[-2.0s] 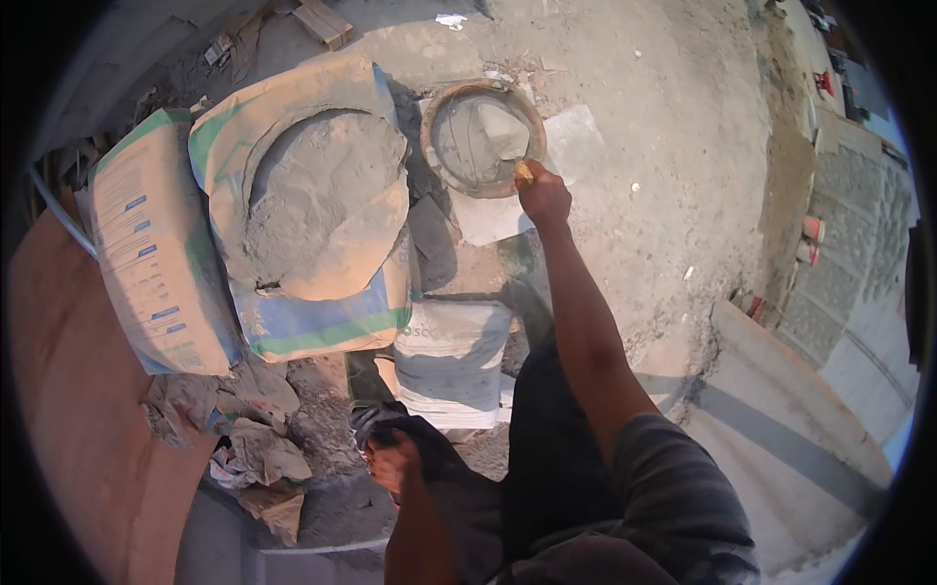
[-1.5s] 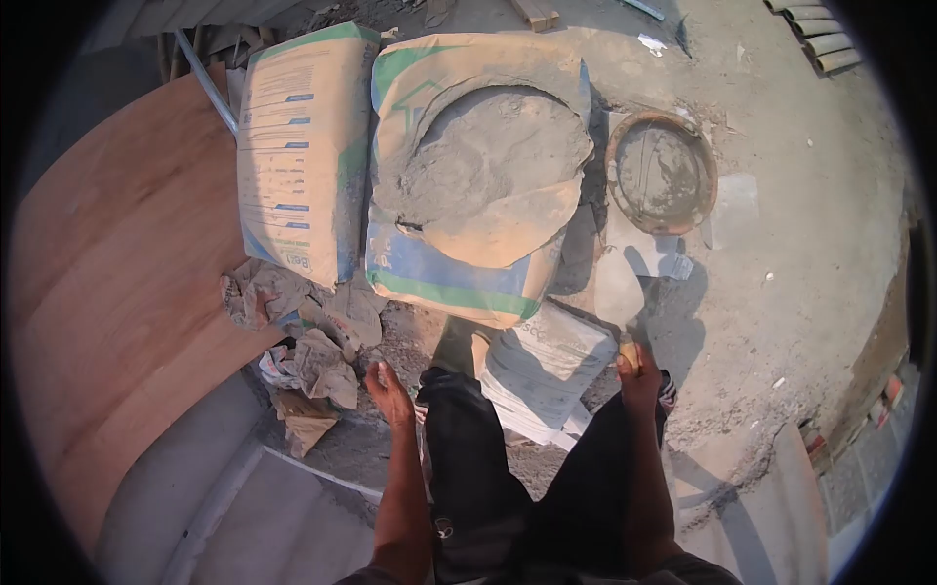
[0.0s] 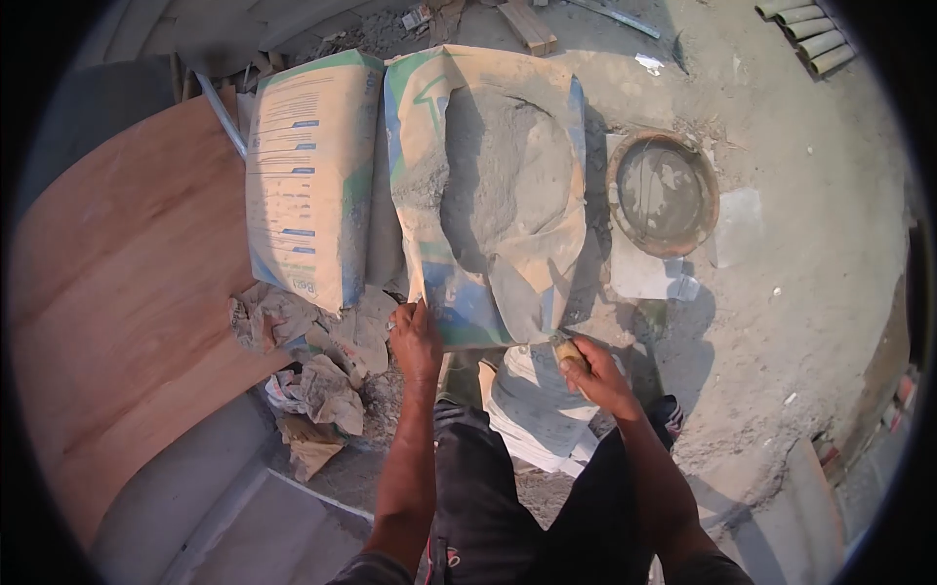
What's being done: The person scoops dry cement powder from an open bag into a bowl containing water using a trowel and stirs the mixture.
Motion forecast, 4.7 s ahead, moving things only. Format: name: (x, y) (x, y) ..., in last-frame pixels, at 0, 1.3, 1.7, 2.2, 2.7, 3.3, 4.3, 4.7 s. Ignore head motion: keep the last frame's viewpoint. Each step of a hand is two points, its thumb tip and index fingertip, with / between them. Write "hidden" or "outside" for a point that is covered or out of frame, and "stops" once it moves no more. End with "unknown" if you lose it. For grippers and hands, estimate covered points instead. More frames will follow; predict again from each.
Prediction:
steel trowel with wooden handle: (533, 322) (550, 216) (597, 230) (627, 233) (535, 275) (492, 262) (445, 279) (472, 319)
torn-open paper cement bag: (488, 200) (497, 201) (491, 208) (457, 221) (466, 237) (462, 241) (469, 237) (472, 233)
left hand: (426, 314)/(425, 300) (459, 332)/(472, 333) (465, 346)/(472, 347) (385, 355)/(406, 358) (420, 370)/(437, 377) (412, 379)/(436, 394) (424, 392)/(444, 396) (427, 383)/(446, 389)
right hand: (561, 361)/(561, 353) (577, 249)/(585, 235) (615, 285)/(626, 267) (647, 298)/(662, 276) (572, 321)/(578, 305) (510, 265)/(524, 278) (471, 278)/(481, 290) (522, 300)/(525, 303)

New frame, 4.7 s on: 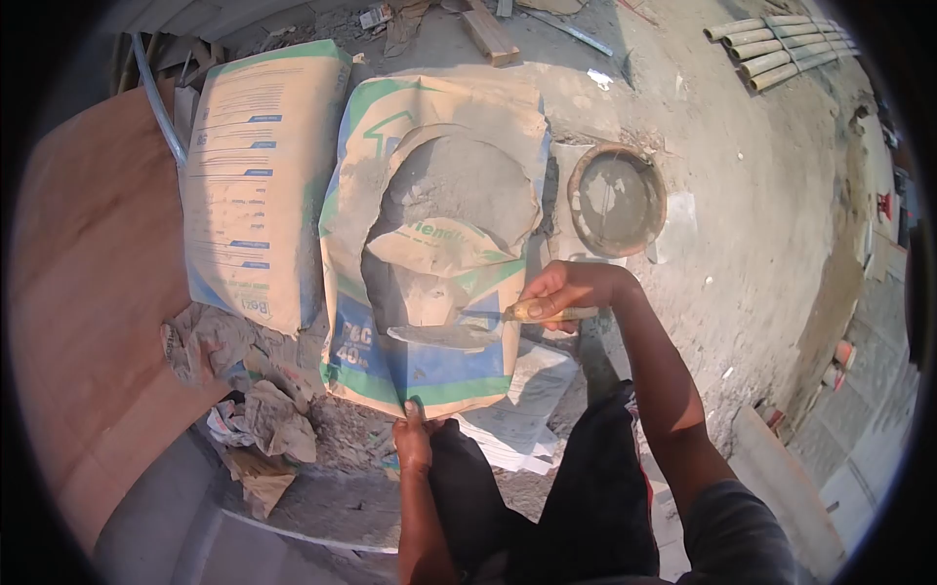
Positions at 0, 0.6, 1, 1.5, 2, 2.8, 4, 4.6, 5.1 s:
steel trowel with wooden handle: (471, 329) (478, 246) (474, 213) (473, 208) (645, 230) (632, 218) (488, 186) (537, 229) (629, 233)
left hand: (408, 401)/(425, 404) (455, 458)/(415, 451) (450, 454)/(417, 448) (453, 450)/(424, 449) (457, 445)/(429, 439) (463, 443)/(433, 440) (434, 444)/(406, 440) (449, 442)/(424, 437) (458, 444)/(429, 438)
right hand: (525, 306)/(521, 309) (506, 255)/(508, 238) (492, 239)/(502, 220) (501, 249)/(513, 227) (642, 265)/(649, 258) (640, 248)/(645, 238) (490, 212)/(499, 193) (555, 278)/(559, 255) (630, 257)/(630, 255)

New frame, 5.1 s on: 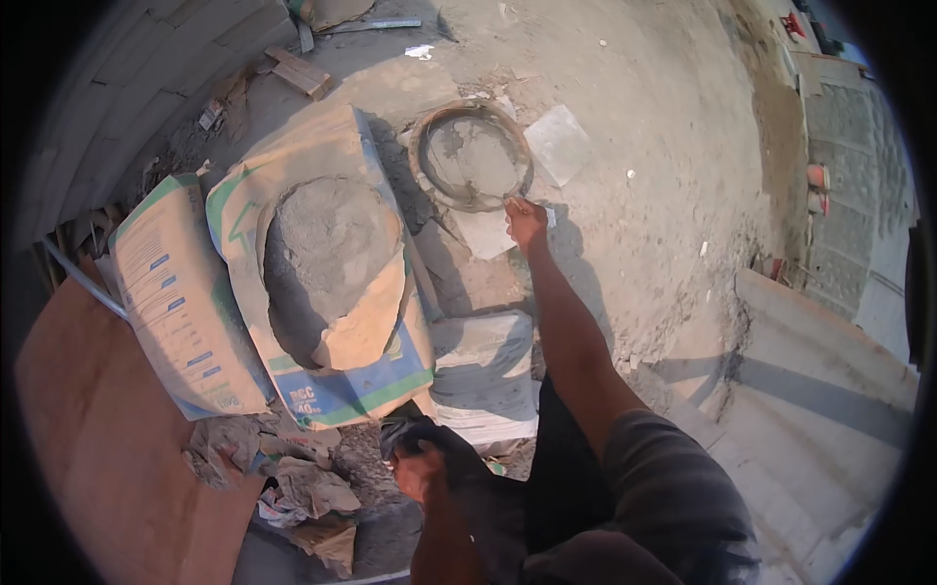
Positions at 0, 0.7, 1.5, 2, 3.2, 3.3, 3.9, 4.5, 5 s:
steel trowel with wooden handle: (493, 180) (476, 165) (377, 238) (317, 237) (493, 172) (492, 170) (485, 172) (337, 306) (323, 283)
left hand: (424, 443)/(402, 447) (425, 441)/(398, 442) (410, 447)/(385, 448) (407, 450)/(384, 449) (421, 438)/(400, 442) (421, 438)/(400, 442) (420, 438)/(400, 442) (420, 442)/(399, 446) (414, 443)/(393, 445)
right hand: (505, 202)/(507, 199) (491, 181)/(497, 173) (386, 270)/(394, 251) (323, 251)/(328, 234) (502, 198)/(507, 191) (502, 197)/(508, 190) (495, 201)/(501, 189) (365, 305)/(364, 293) (340, 283)/(341, 267)

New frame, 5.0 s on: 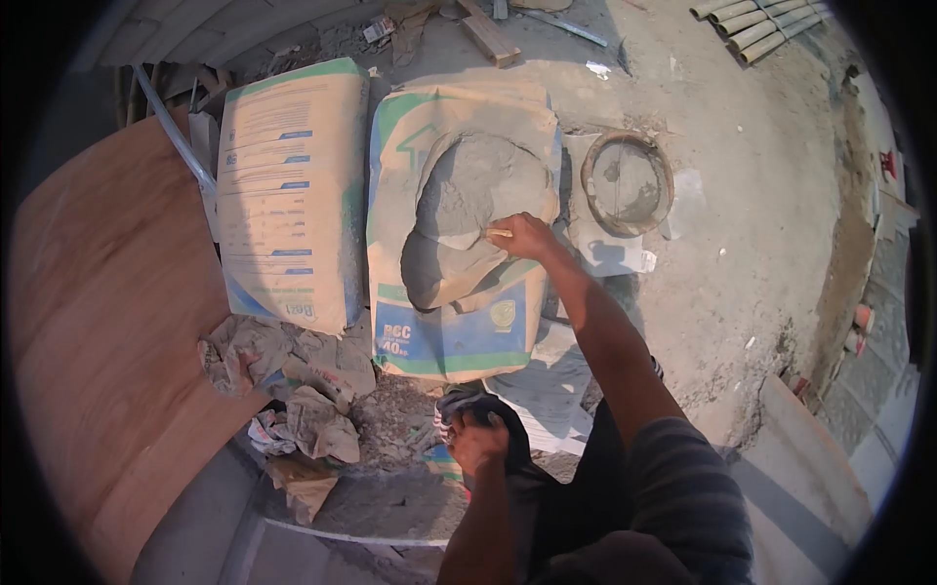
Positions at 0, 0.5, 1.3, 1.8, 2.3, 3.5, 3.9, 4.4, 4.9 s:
steel trowel with wooden handle: (468, 234) (469, 201) (631, 230) (644, 207) (665, 206) (532, 189) (493, 158) (467, 203) (550, 225)
right hand: (490, 241)/(491, 227) (484, 206)/(490, 197) (640, 274)/(648, 259) (642, 234)/(651, 228) (657, 228)/(665, 221) (525, 218)/(536, 208) (495, 178)/(499, 162) (485, 220)/(484, 201) (576, 270)/(574, 247)

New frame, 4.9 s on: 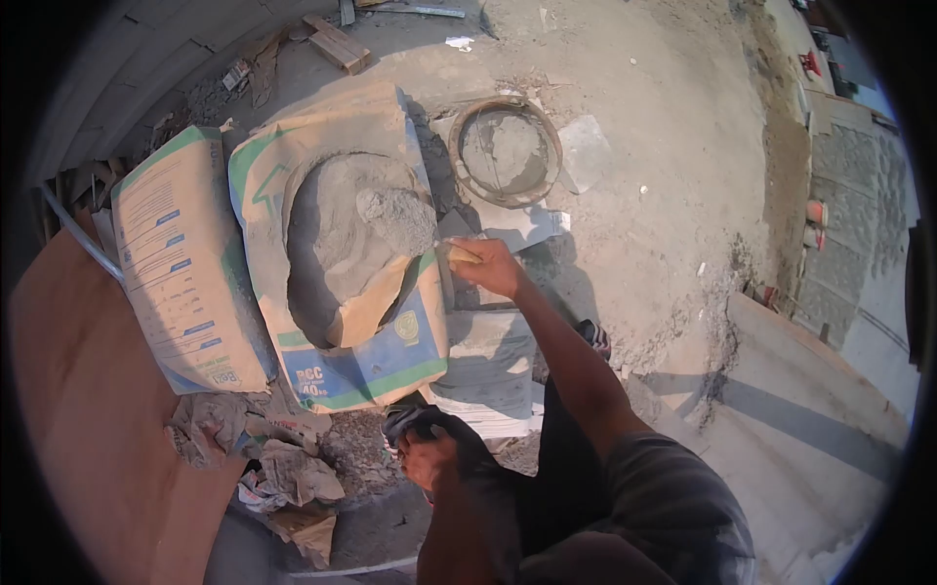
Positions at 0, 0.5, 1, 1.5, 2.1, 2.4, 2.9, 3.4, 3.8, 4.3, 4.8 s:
steel trowel with wooden handle: (414, 228) (526, 177) (521, 162) (523, 174) (424, 196) (387, 187) (331, 257) (498, 199) (529, 171) (533, 166) (514, 180)
right hand: (453, 266)/(449, 241) (529, 207)/(529, 200) (519, 186)/(521, 189) (533, 202)/(535, 185) (449, 231)/(453, 207) (402, 218)/(404, 198) (352, 275)/(348, 258) (514, 244)/(515, 224) (532, 196)/(532, 191) (540, 193)/(545, 182) (511, 207)/(519, 193)

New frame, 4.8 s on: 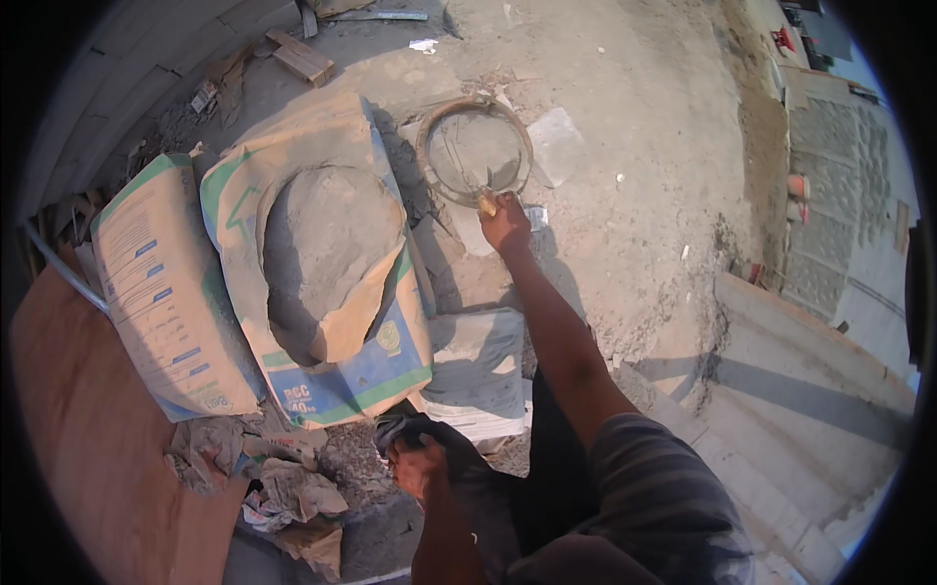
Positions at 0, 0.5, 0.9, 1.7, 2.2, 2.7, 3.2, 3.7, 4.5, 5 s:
steel trowel with wooden handle: (485, 181) (434, 205) (357, 274) (349, 193) (343, 184) (304, 239) (277, 261) (392, 254) (495, 168) (498, 172)
left hand: (425, 437)/(400, 439) (423, 438)/(397, 442) (420, 440)/(395, 444) (411, 443)/(387, 444) (409, 444)/(385, 445) (407, 444)/(384, 445) (416, 444)/(390, 445) (424, 439)/(399, 442) stops
right hand: (483, 209)/(491, 194) (461, 248)/(464, 228) (349, 290)/(350, 292) (348, 230)/(360, 214) (349, 209)/(351, 192) (309, 262)/(311, 245) (282, 279)/(283, 256) (416, 285)/(415, 264) (498, 189)/(501, 187) (511, 192)/(517, 188)

